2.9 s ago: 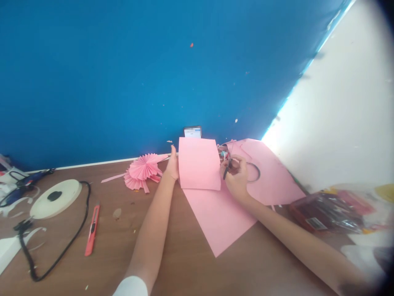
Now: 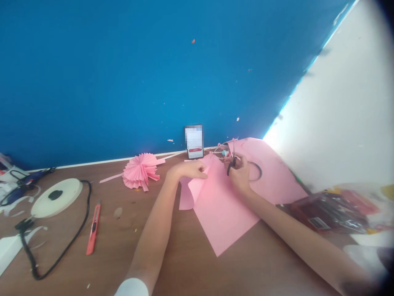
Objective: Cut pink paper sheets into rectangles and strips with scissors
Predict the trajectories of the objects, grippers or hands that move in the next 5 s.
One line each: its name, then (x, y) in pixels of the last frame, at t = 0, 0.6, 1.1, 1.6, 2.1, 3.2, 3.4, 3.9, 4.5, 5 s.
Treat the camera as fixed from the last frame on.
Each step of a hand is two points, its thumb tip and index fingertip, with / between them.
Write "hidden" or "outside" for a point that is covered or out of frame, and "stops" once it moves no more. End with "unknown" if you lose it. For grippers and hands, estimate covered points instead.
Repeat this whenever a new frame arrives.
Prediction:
small pink paper sheet: (193, 187) (193, 187) (201, 191) (203, 191) (200, 192) (195, 187) stops
black-handled scissors: (233, 160) (230, 163) (220, 169) (219, 169) (220, 169) (215, 174) stops
left hand: (204, 177)/(196, 171) (205, 177)/(196, 172) (218, 185)/(211, 185) (206, 165)/(204, 157) (200, 166)/(198, 164) (192, 160)/(191, 159) stops
right hand: (225, 162)/(233, 155) (224, 166)/(231, 155) (215, 172)/(219, 160) (215, 174)/(216, 161) (215, 174)/(214, 167) (213, 183)/(209, 178) stops

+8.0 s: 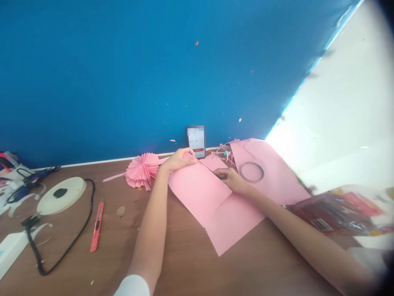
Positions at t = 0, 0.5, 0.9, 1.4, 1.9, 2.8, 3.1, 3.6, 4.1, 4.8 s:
left hand: (197, 162)/(193, 159) (201, 164)/(197, 160) (200, 163)/(198, 162) (200, 161)/(199, 163) (199, 161)/(199, 162) (202, 163)/(201, 164) (202, 163)/(200, 164) (201, 163)/(200, 164) (204, 164)/(204, 165) (204, 163)/(197, 167)

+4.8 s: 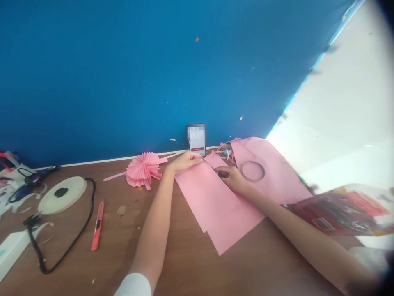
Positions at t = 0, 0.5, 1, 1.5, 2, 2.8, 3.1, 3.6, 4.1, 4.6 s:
left hand: (204, 162)/(197, 166) (204, 163)/(204, 164) (205, 162)/(201, 166) (205, 165)/(202, 165) (204, 163)/(204, 164) (204, 162)/(203, 164) (203, 162)/(203, 164) (203, 161)/(202, 162) (202, 160)/(201, 163) (203, 161)/(205, 162)

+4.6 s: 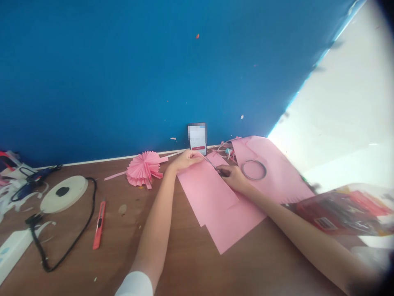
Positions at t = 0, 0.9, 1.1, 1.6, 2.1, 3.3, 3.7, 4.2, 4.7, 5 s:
small pink paper sheet: (206, 189) (206, 189) (206, 189) (205, 191) (206, 191) (204, 194) (207, 196) (200, 196) (194, 179) (194, 179)
black-handled scissors: (219, 170) (219, 171) (219, 170) (218, 171) (218, 171) (218, 169) (224, 160) (224, 166) stops
left hand: (204, 160)/(205, 161) (204, 159)/(202, 163) (203, 159)/(202, 163) (205, 162)/(202, 165) (205, 160)/(202, 165) (206, 161)/(205, 163) (205, 166)/(209, 162) (203, 166)/(204, 167) (194, 157)/(186, 161) (192, 155)/(185, 159)
right hand: (219, 176)/(214, 172) (220, 176)/(213, 173) (220, 176)/(213, 172) (219, 176)/(213, 172) (219, 175)/(213, 171) (220, 173)/(215, 170) (223, 165)/(229, 155) (232, 170)/(229, 163) (233, 171)/(231, 174) (238, 173)/(230, 173)

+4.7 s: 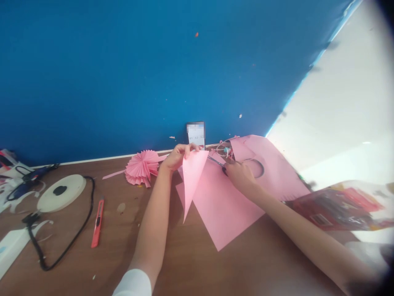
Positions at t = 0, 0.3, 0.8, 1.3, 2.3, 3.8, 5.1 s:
small pink paper sheet: (193, 178) (192, 177) (185, 174) (196, 185) (198, 202) (223, 202) (217, 202)
thin roll of tape: (252, 169) (252, 169) (252, 169) (252, 169) (252, 169) (225, 155) (220, 174)
left hand: (192, 156)/(185, 160) (191, 154)/(183, 158) (179, 146)/(180, 154) (187, 156)/(185, 159) (194, 176)/(194, 175) (195, 181)/(191, 173) (215, 161)/(208, 169)
right hand: (232, 169)/(230, 173) (236, 172)/(228, 172) (237, 171)/(229, 168) (220, 159)/(209, 159) (216, 168)/(216, 168) (228, 155)/(221, 153) (221, 159)/(220, 160)

